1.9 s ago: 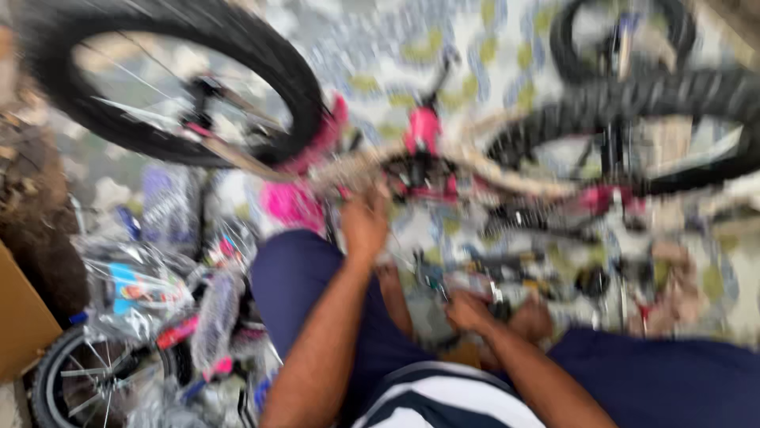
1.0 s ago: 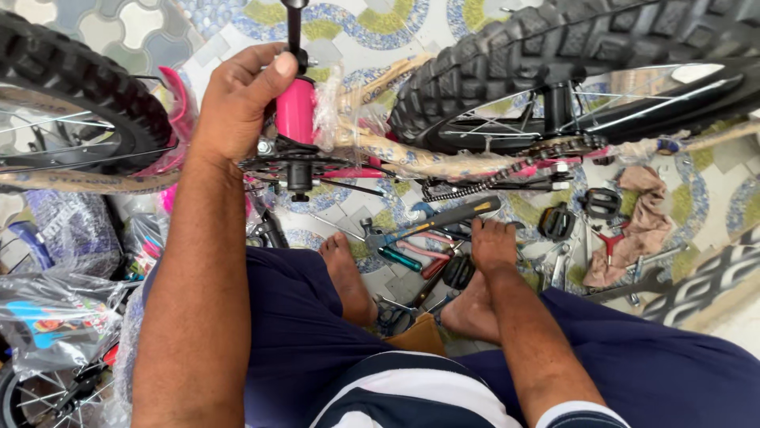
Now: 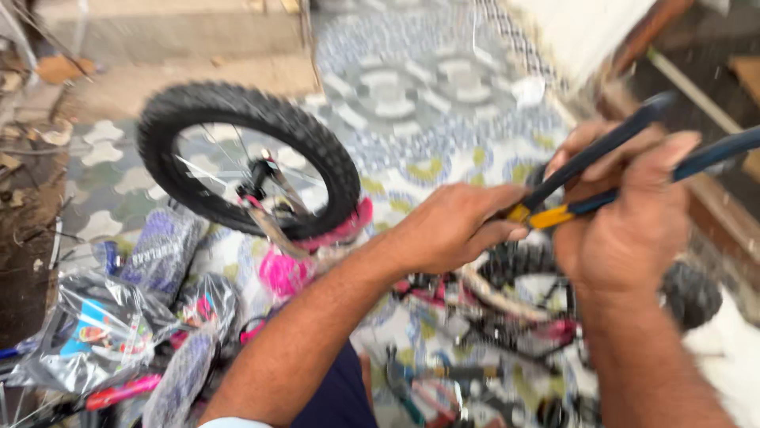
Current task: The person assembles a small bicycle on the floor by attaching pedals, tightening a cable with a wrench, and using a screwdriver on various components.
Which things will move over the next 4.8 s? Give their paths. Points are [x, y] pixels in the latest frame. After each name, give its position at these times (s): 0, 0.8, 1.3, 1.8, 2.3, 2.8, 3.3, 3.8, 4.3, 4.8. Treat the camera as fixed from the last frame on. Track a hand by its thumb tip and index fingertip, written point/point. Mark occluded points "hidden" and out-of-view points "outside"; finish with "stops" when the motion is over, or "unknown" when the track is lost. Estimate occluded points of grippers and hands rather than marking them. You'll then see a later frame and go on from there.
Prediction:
small pink bicycle: [433, 279] [426, 274] [423, 280] [426, 277] [429, 262] stops
yellow and black pliers: [558, 204] [468, 200] [462, 213] [461, 208] [469, 204] [456, 206] [443, 198] [437, 203] [423, 194] [409, 186]
left hand: [522, 237]/[527, 199] [477, 220]/[476, 202] [467, 229]/[470, 193] [459, 227]/[454, 209] [446, 196]/[441, 156] [480, 182]/[540, 156] [465, 180]/[517, 161] [449, 178]/[485, 152] [463, 169]/[479, 139] [432, 151]/[439, 132]
right hand: [678, 177]/[614, 205] [527, 149]/[486, 162] [536, 189]/[492, 196] [531, 183]/[479, 167] [539, 154]/[493, 174] [500, 153]/[450, 145] [468, 138]/[433, 133] [436, 195]/[426, 159] [423, 179]/[415, 175] [404, 170]/[403, 184]

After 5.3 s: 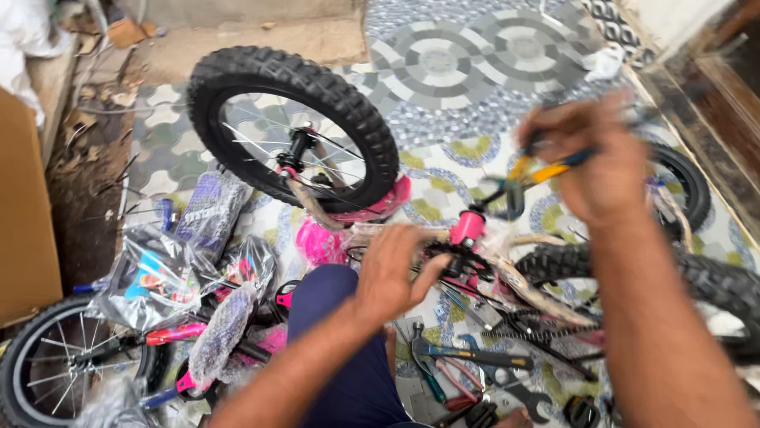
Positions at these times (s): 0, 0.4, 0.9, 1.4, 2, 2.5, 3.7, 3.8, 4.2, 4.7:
small pink bicycle: [461, 250] [461, 250] [427, 220] [433, 226] [472, 218] stops
yellow and black pliers: [537, 170] [549, 353] [497, 360] stops
black pedal with orange reflectors: hidden [586, 383] [586, 383] [574, 375] [503, 352] [497, 398] [418, 285] [408, 293] [411, 285] [420, 291]
black pedal with orange reflectors: hidden [617, 389] [617, 389] [617, 389] [617, 389] [617, 389] [596, 370] [591, 370] [567, 364] [498, 332]
left hand: [446, 259]/[426, 233] [411, 249]/[415, 239] [372, 229]/[376, 240] [421, 273]/[411, 276] [462, 281]/[448, 275] [476, 390]/[480, 363] [400, 284]/[393, 276] [401, 291]/[394, 287] [419, 304]/[415, 300] [497, 347]/[504, 321]
right hand: [612, 103]/[552, 138] [512, 332]/[496, 341] [431, 368]/[440, 359] [541, 375]/[573, 389] [478, 365]/[508, 343] [463, 374]/[505, 354] [561, 365]/[589, 378] [574, 364]/[610, 382] [545, 360]/[571, 366] [499, 346]/[504, 327]

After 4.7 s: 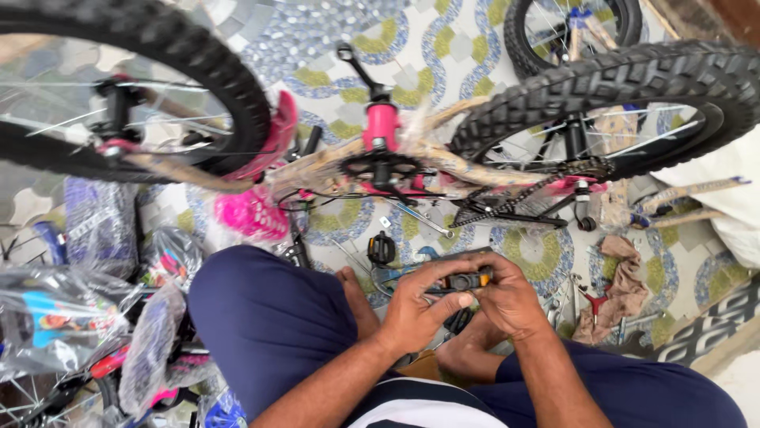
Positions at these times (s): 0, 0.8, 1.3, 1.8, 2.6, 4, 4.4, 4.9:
black pedal with orange reflectors: [465, 282] [362, 240] [312, 255] [320, 251] hidden [434, 290] [435, 252] [438, 250]
black pedal with orange reflectors: [458, 319] [454, 321] [447, 323] [460, 313] hidden [606, 327] stops
left hand: [468, 298]/[469, 268] [373, 244]/[365, 239] [346, 253]/[340, 246] [388, 262]/[377, 248] [357, 251]/[340, 234] [430, 266]/[436, 264] [422, 241]/[434, 239] [435, 238]/[437, 233]
right hand: [473, 287]/[474, 265] [455, 321]/[471, 305] [437, 323]/[441, 309] [457, 319]/[462, 291] [424, 348]/[418, 330] [430, 318]/[439, 296] [429, 274]/[438, 259] [431, 266]/[446, 249]

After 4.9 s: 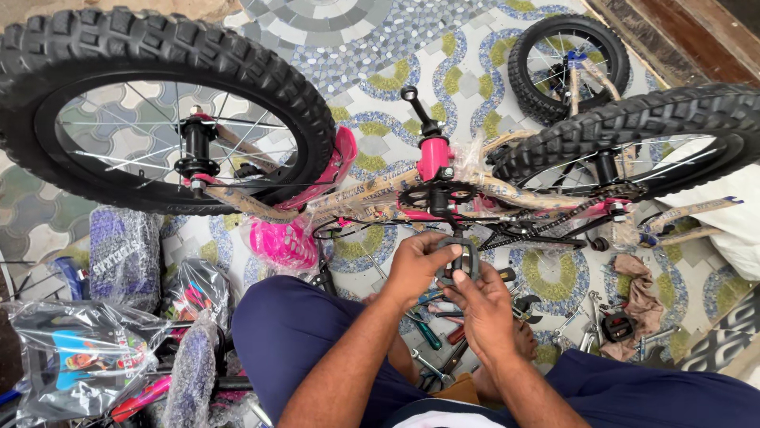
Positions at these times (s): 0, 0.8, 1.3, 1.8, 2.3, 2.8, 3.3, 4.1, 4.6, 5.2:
black pedal with orange reflectors: [457, 260] [458, 270] [447, 266] [444, 264] [447, 262] [443, 259] [434, 257] [437, 255] [441, 261] [459, 263]
left hand: [458, 249]/[458, 244] [452, 261]/[450, 259] [432, 248]/[446, 257] [425, 246]/[434, 254] [420, 243]/[426, 251] [432, 249]/[432, 259] [427, 240]/[445, 247] [439, 234]/[451, 230] [453, 259]/[430, 232] [468, 260]/[449, 233]
right hand: [457, 275]/[467, 258] [442, 297]/[474, 263] [441, 289]/[462, 258] [457, 279]/[457, 257] [468, 274]/[469, 260] [501, 273]/[482, 261] [469, 324]/[481, 321] [460, 361]/[460, 362] [460, 364]/[461, 359] [560, 292]/[543, 277]

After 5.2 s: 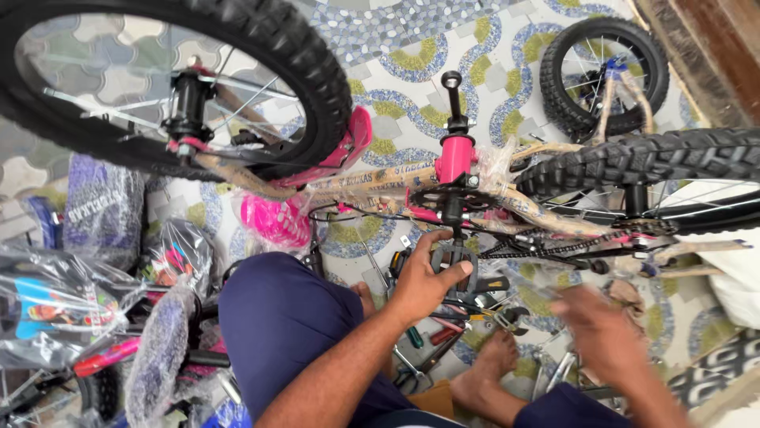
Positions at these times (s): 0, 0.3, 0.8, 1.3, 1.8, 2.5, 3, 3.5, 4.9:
small pink bicycle: [452, 191] [452, 191] [452, 191] [452, 191] [452, 191] [452, 191] [452, 191] [452, 191] [462, 216]
black pedal with orange reflectors: [455, 266] [457, 266] [460, 263] [457, 261] [455, 255] [461, 264] [463, 259] [464, 252] [404, 275]
blue-handled wrench: [549, 294] [504, 236] [527, 259] [500, 292] [482, 217] [493, 230] [501, 239] [470, 226] [484, 280]
left hand: [467, 267]/[451, 235] [471, 264]/[466, 251] [472, 264]/[462, 251] [472, 261]/[466, 253] [470, 262]/[462, 245] [469, 259]/[467, 250] [479, 260]/[468, 238] [479, 259]/[472, 242] [419, 270]/[413, 266]
right hand: [552, 313]/[538, 296] [540, 263]/[523, 245] [546, 274]/[549, 258] [513, 296]/[510, 289] [487, 259]/[494, 250] [466, 274]/[474, 246] [532, 265]/[516, 240] [493, 256]/[492, 243] [505, 309]/[504, 287]

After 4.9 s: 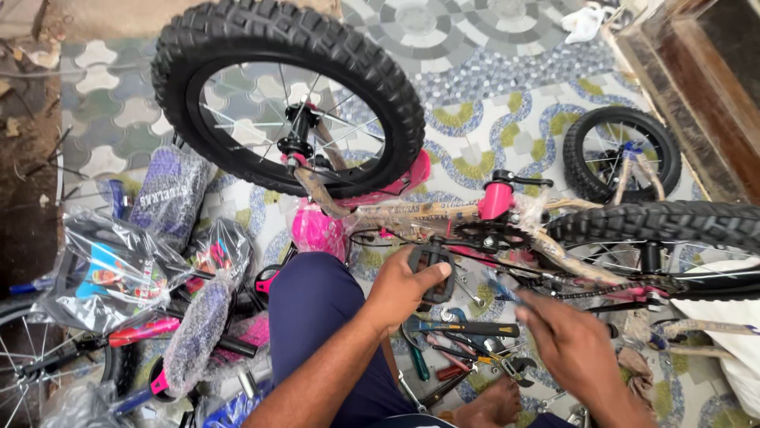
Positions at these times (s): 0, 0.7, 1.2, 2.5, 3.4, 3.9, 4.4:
small pink bicycle: [489, 226] [484, 220] [486, 218] [485, 225] [482, 221] [471, 222] [480, 214]
blue-handled wrench: [501, 288] [479, 288] [466, 288] hidden [502, 263] [436, 227] [462, 233]
left hand: [446, 268]/[441, 266] [437, 264]/[430, 262] [437, 260]/[435, 257] [444, 269]/[441, 269] [442, 261]/[442, 262] [442, 256]/[442, 254] [447, 250]/[441, 245]
right hand: [518, 314]/[518, 296] [412, 271]/[410, 255] [481, 300]/[476, 287] [425, 264]/[409, 260] [534, 292]/[533, 271] [460, 222]/[465, 219] [479, 228]/[486, 223]

